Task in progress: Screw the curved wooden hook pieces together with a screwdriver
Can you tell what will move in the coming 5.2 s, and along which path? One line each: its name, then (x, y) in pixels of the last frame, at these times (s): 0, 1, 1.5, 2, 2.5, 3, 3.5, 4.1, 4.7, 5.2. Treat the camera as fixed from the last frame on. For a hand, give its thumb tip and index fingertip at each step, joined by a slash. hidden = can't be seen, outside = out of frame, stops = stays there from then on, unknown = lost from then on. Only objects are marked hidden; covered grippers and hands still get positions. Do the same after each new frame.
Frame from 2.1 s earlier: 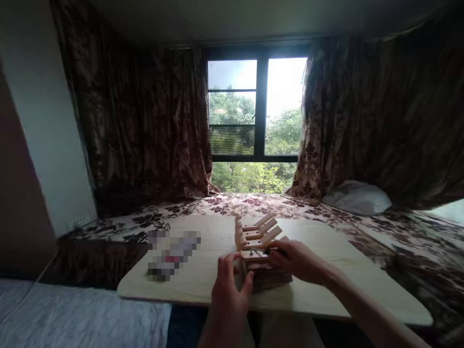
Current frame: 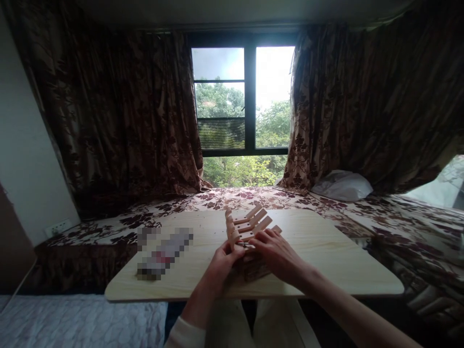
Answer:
wooden rack with four curved hooks: (251, 241) (251, 242) (251, 240) (252, 241) (252, 242) (250, 241) (253, 249) (246, 254) (250, 254) (251, 255)
black-handled screwdriver: (251, 246) (250, 247) (249, 246) (248, 246) (247, 247) (247, 247) (265, 238) (253, 229) (258, 243) (240, 242)
left hand: (245, 244)/(246, 239) (245, 246)/(245, 240) (246, 247)/(244, 239) (245, 248)/(245, 241) (244, 247)/(244, 242) (244, 247)/(244, 241) (231, 243)/(233, 242) (225, 237)/(229, 235) (236, 255)/(234, 245) (234, 258)/(233, 243)
right hand: (258, 253)/(248, 247) (259, 254)/(248, 249) (259, 253)/(251, 250) (254, 255)/(250, 250) (255, 255)/(249, 250) (259, 253)/(249, 251) (270, 240)/(259, 235) (254, 233)/(244, 230) (258, 246)/(256, 251) (236, 252)/(235, 248)

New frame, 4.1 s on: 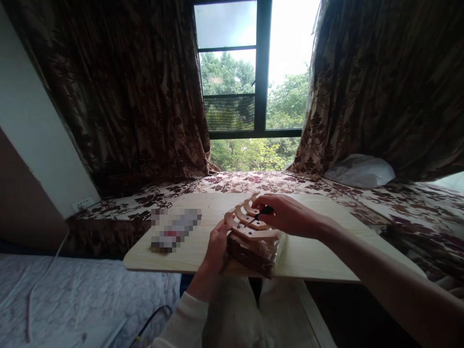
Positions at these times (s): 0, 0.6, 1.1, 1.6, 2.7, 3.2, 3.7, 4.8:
black-handled screwdriver: (262, 212) (267, 226) (248, 224) hidden hidden (245, 231) (252, 216) (273, 215)
left hand: (232, 218)/(236, 216) (243, 236)/(242, 226) (241, 238)/(241, 224) (236, 228)/(239, 223) (238, 225)/(241, 223) (236, 230)/(241, 226) (243, 240)/(244, 231) (265, 258)/(254, 242)
right hand: (263, 216)/(253, 212) (266, 228)/(264, 233) (243, 233)/(242, 229) unknown

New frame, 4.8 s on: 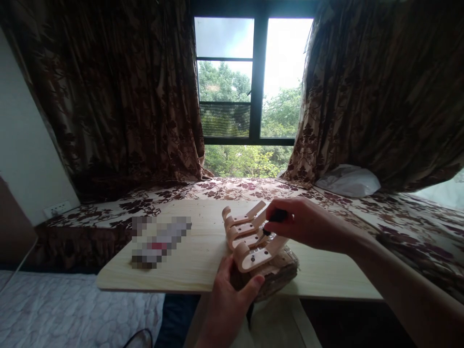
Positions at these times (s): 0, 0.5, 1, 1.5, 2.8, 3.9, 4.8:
black-handled screwdriver: (269, 228) (292, 224) (301, 235) (293, 231) (288, 234) (256, 226) (250, 225)
left hand: (260, 276)/(248, 256) (277, 294)/(268, 268) (275, 298)/(278, 278) (276, 293)/(278, 277) (262, 272)/(262, 275) (253, 293)/(247, 258) (259, 281)/(246, 251)
right hand: (269, 226)/(270, 226) (287, 224)/(291, 222) (292, 224)/(301, 228) (282, 221)/(295, 228) (277, 219)/(288, 225) (249, 212)/(255, 218) (243, 211)/(249, 216)

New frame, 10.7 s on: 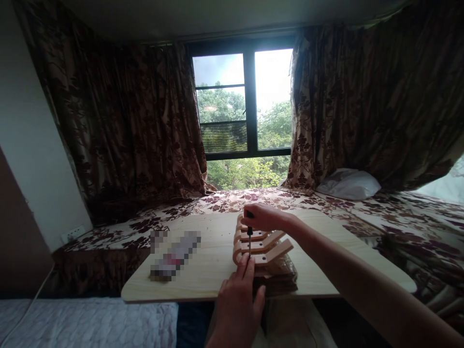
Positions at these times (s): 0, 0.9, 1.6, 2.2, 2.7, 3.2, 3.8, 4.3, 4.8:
wooden rack with four curved hooks: (263, 253) (263, 253) (263, 253) (264, 252) (264, 253) (266, 253) (267, 250) (275, 261) (264, 252)
black-handled screwdriver: (249, 229) (252, 228) (252, 230) (292, 244) (295, 245) (316, 237) (301, 245) (311, 252) (297, 241)
left hand: (257, 286)/(252, 258) (256, 287)/(252, 258) (255, 294)/(253, 262) (252, 267)/(248, 258) (255, 272)/(245, 253) stops
right hand: (241, 224)/(242, 220) (245, 223)/(244, 220) (243, 222)/(248, 221) (293, 233)/(295, 242) (301, 237)/(298, 242) (323, 237)/(321, 243) (303, 243)/(298, 241) (312, 259)/(307, 254) (300, 239)/(294, 240)

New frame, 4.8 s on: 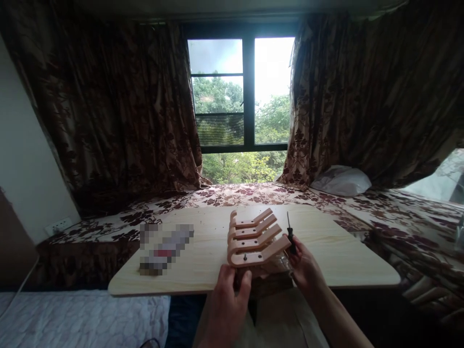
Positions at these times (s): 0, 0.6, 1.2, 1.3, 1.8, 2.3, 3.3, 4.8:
wooden rack with four curved hooks: (257, 246) (254, 244) (248, 245) (248, 247) (247, 245) (250, 248) (243, 252) (249, 251)
black-handled screwdriver: (291, 235) (273, 217) (257, 210) (257, 209) (261, 211) (316, 219) (238, 225) (238, 227)
left hand: (247, 272)/(246, 262) (270, 312)/(260, 276) (266, 304)/(265, 273) (267, 306)/(266, 275) (262, 299)/(260, 267) (219, 275)/(220, 266) (238, 273)/(234, 248) (243, 282)/(239, 252)
right hand: (293, 233)/(287, 234) (282, 218)/(277, 217) (260, 209)/(256, 209) (259, 208)/(256, 208) (263, 211)/(260, 211) (314, 215)/(313, 221) (236, 224)/(240, 224) (231, 223)/(233, 220)

